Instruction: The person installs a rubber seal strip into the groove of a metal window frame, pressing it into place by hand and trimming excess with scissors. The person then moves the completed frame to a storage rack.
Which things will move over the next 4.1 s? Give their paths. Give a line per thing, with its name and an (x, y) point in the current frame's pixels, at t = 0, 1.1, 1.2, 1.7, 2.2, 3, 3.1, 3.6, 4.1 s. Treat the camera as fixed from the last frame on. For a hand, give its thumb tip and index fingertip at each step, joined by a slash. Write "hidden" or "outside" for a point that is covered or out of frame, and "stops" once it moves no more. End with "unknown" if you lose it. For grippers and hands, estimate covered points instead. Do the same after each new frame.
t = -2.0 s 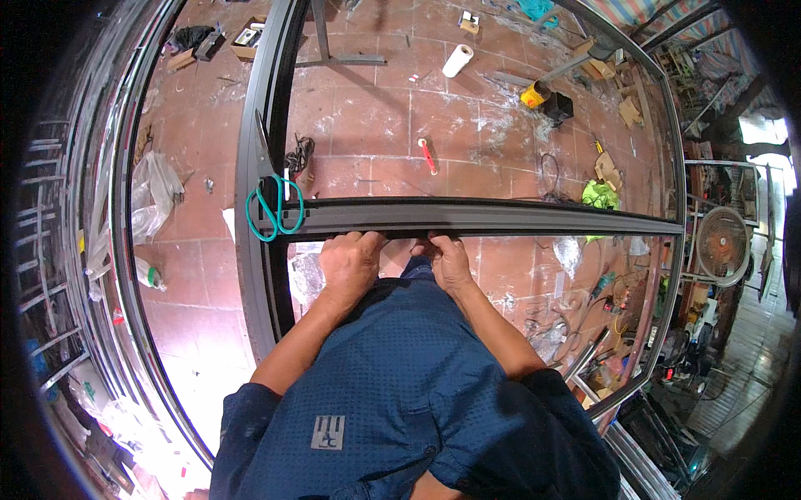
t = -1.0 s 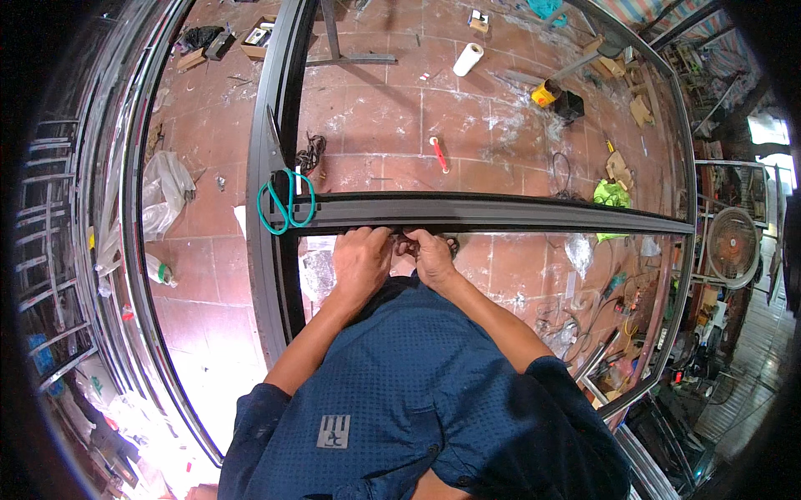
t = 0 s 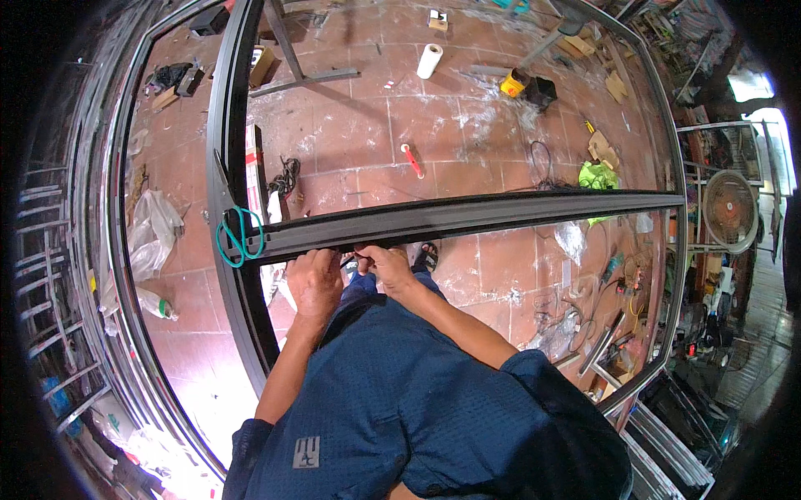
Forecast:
black rubber seal strip: (349, 252) (461, 232) (458, 232) (463, 236) (542, 222) (631, 210) (632, 207) (632, 202) (430, 221)
left hand: (336, 257)/(334, 254) (369, 268)/(361, 249) (390, 266)/(381, 245) (461, 266)/(460, 236) (542, 251)/(547, 221) (613, 240)/(619, 210) (615, 240)/(623, 209) (625, 233)/(625, 218) (594, 239)/(585, 222)
right hand: (360, 249)/(357, 252) (543, 221)/(540, 220) (535, 222)/(531, 224) (475, 233)/(469, 229) (549, 220)/(544, 219) (648, 207)/(647, 212) (650, 207)/(649, 211) (656, 195)/(654, 196) (654, 200)/(657, 200)

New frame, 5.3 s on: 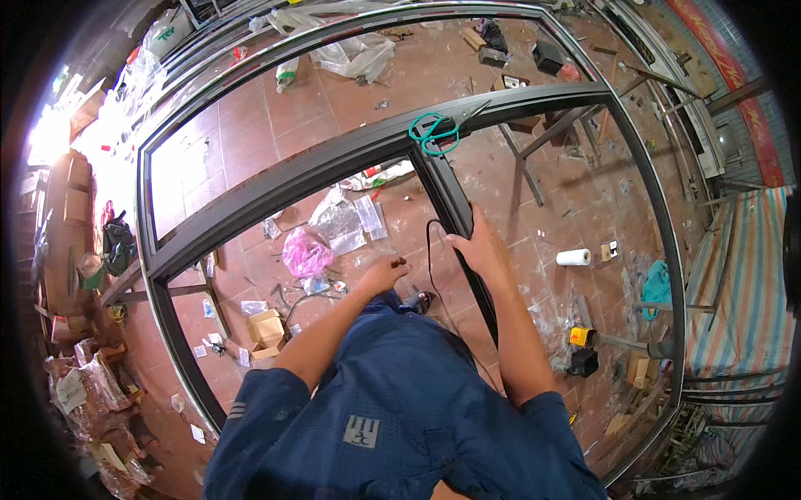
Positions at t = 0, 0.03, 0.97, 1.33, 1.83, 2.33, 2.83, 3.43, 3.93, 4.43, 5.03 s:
black rubber seal strip: (429, 250) (426, 250) (411, 192) (417, 192) (415, 199) (414, 213) (408, 217) (407, 216) (397, 205) (395, 198) (394, 206)
left hand: (407, 269)/(401, 264) (409, 266)/(402, 259) (407, 185)/(408, 183) (414, 184)/(411, 181) (421, 185)/(417, 181) (420, 185)/(414, 181) (422, 188)/(414, 182) (417, 187)/(414, 181) (414, 184)/(409, 177) (410, 183)/(410, 175) (381, 233)/(379, 226)
right hand: (452, 240)/(473, 206) (449, 236)/(469, 201) (450, 236)/(476, 213) (450, 233)/(477, 210) (445, 224)/(470, 208) (438, 209)/(465, 192) (421, 239)/(422, 243) (442, 236)/(437, 233) (430, 225)/(425, 220) (422, 208)/(415, 204) (421, 200)/(414, 198)

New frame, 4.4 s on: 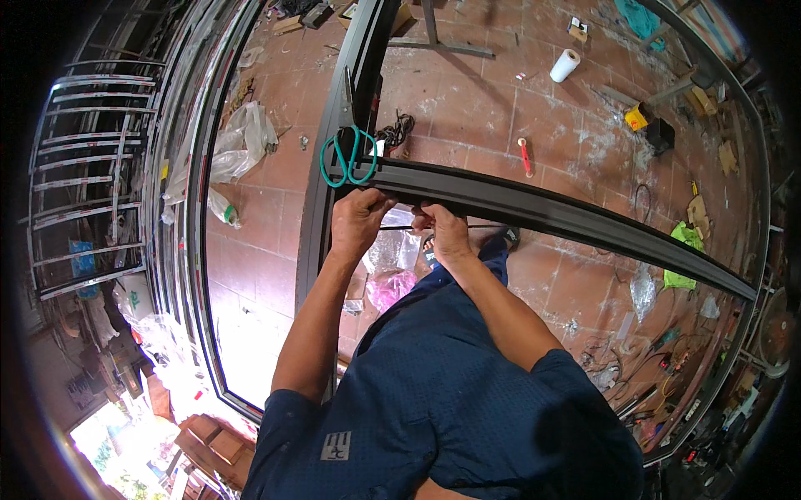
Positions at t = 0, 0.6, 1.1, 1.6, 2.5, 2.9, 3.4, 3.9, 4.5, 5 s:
black rubber seal strip: (398, 226) (405, 231) (384, 244) (388, 237) (385, 237) (383, 240) (382, 242) (382, 240) (391, 232) (413, 232)
left hand: (392, 204)/(384, 198) (421, 261)/(414, 256) (350, 211)/(346, 207) (357, 201)/(349, 200) (354, 204)/(356, 202) (357, 206)/(357, 206) (365, 207)/(359, 207) (370, 206)/(360, 204) (352, 200)/(354, 199) (346, 200)/(352, 197)
right hand: (426, 205)/(417, 207) (417, 202)/(411, 205) (419, 202)/(412, 205) (407, 202)/(401, 202) (388, 199)/(382, 198) (383, 199)/(376, 201) (375, 199)/(371, 198) (376, 199)/(376, 188) (405, 204)/(403, 202) (470, 218)/(465, 219)

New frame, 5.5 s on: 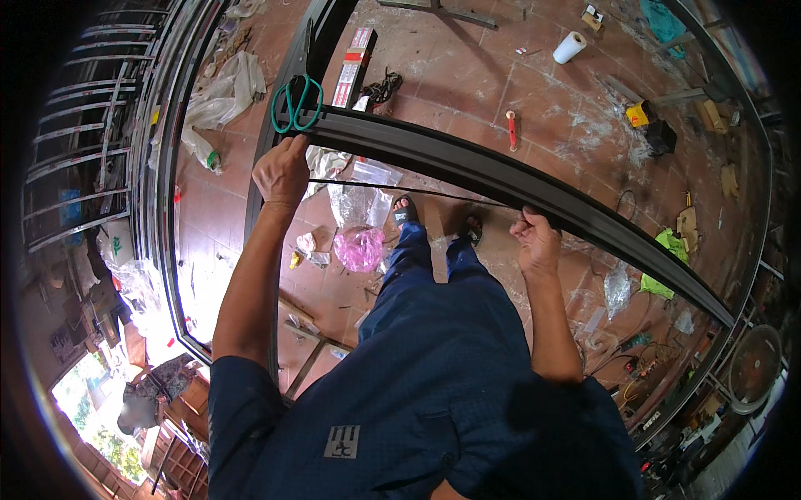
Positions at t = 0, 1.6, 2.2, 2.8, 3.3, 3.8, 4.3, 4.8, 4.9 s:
teal-handled scissors: (300, 87) (300, 87) (300, 87) (300, 87) (300, 87) (320, 73) (442, 195) (504, 265) (503, 268)
black rubber seal strip: (413, 190) (410, 194) (437, 217) (350, 229) (359, 209) (368, 200) (381, 205) (366, 190) (369, 185)
left hand: (299, 146)/(304, 143) (300, 139)/(302, 138) (310, 145)/(313, 146) (321, 144)/(322, 144) (317, 154)/(317, 154) (321, 151)/(321, 153) (332, 157)/(325, 149) (309, 158)/(304, 154) (304, 159)/(301, 154)
right hand: (528, 211)/(523, 209) (494, 224)/(512, 200) (552, 277)/(559, 275) (366, 250)/(387, 249) (378, 187)/(383, 172) (306, 87)/(332, 81) (444, 231)/(455, 211) (512, 292)/(517, 270) (511, 293)/(513, 266)

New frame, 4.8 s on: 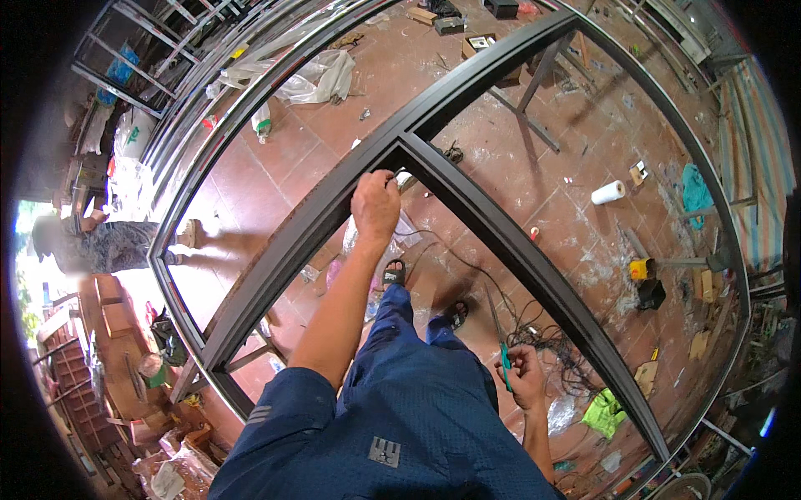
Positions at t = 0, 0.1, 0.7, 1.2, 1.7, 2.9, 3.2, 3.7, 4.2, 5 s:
teal-handled scissors: (502, 345) (500, 347) (482, 362) (482, 368) (479, 362) (480, 367) (476, 369) (463, 248) (455, 188) (440, 166)
black rubber seal strip: (428, 234) (432, 231) (404, 245) (394, 215) (405, 227) (402, 179) (400, 193) stops
left hand: (394, 181)/(391, 175) (390, 179)/(388, 173) (387, 207)/(385, 189) (381, 167)/(376, 160) (391, 202)/(388, 176) (410, 193)/(402, 179) (402, 210)/(393, 204) (444, 231)/(466, 240) (423, 183)/(451, 185) (418, 169)/(438, 159)
right hand: (500, 370)/(509, 353) (499, 370)/(507, 349) (478, 386)/(487, 364) (475, 394)/(475, 371) (482, 383)/(471, 367) (488, 380)/(472, 376) (477, 389)/(470, 372) (488, 270)/(459, 264) (504, 185)/(476, 190) (457, 148)/(461, 171)

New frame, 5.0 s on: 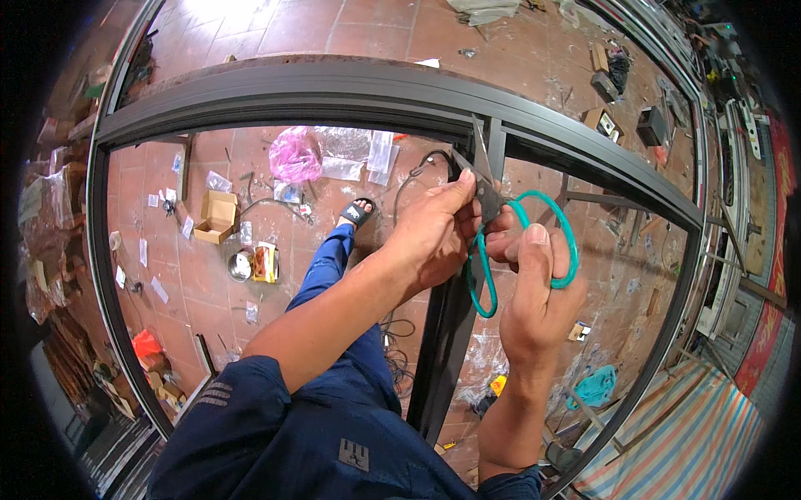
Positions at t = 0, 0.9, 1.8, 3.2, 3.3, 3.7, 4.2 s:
teal-handled scissors: (489, 203) (479, 203) (474, 235) (464, 215) (461, 212) (433, 220) (438, 236)
left hand: (465, 170)/(494, 188) (459, 169)/(486, 189) (455, 215)/(479, 240) (446, 195)/(467, 221) (444, 192)/(463, 217) (429, 189)/(445, 209) (430, 207)/(448, 226)
right hand: (537, 229)/(505, 245) (495, 241)/(489, 232) (535, 241)/(517, 264) (500, 219)/(488, 247) (488, 218)/(483, 246) (382, 254)/(423, 247) (390, 283)/(430, 272)

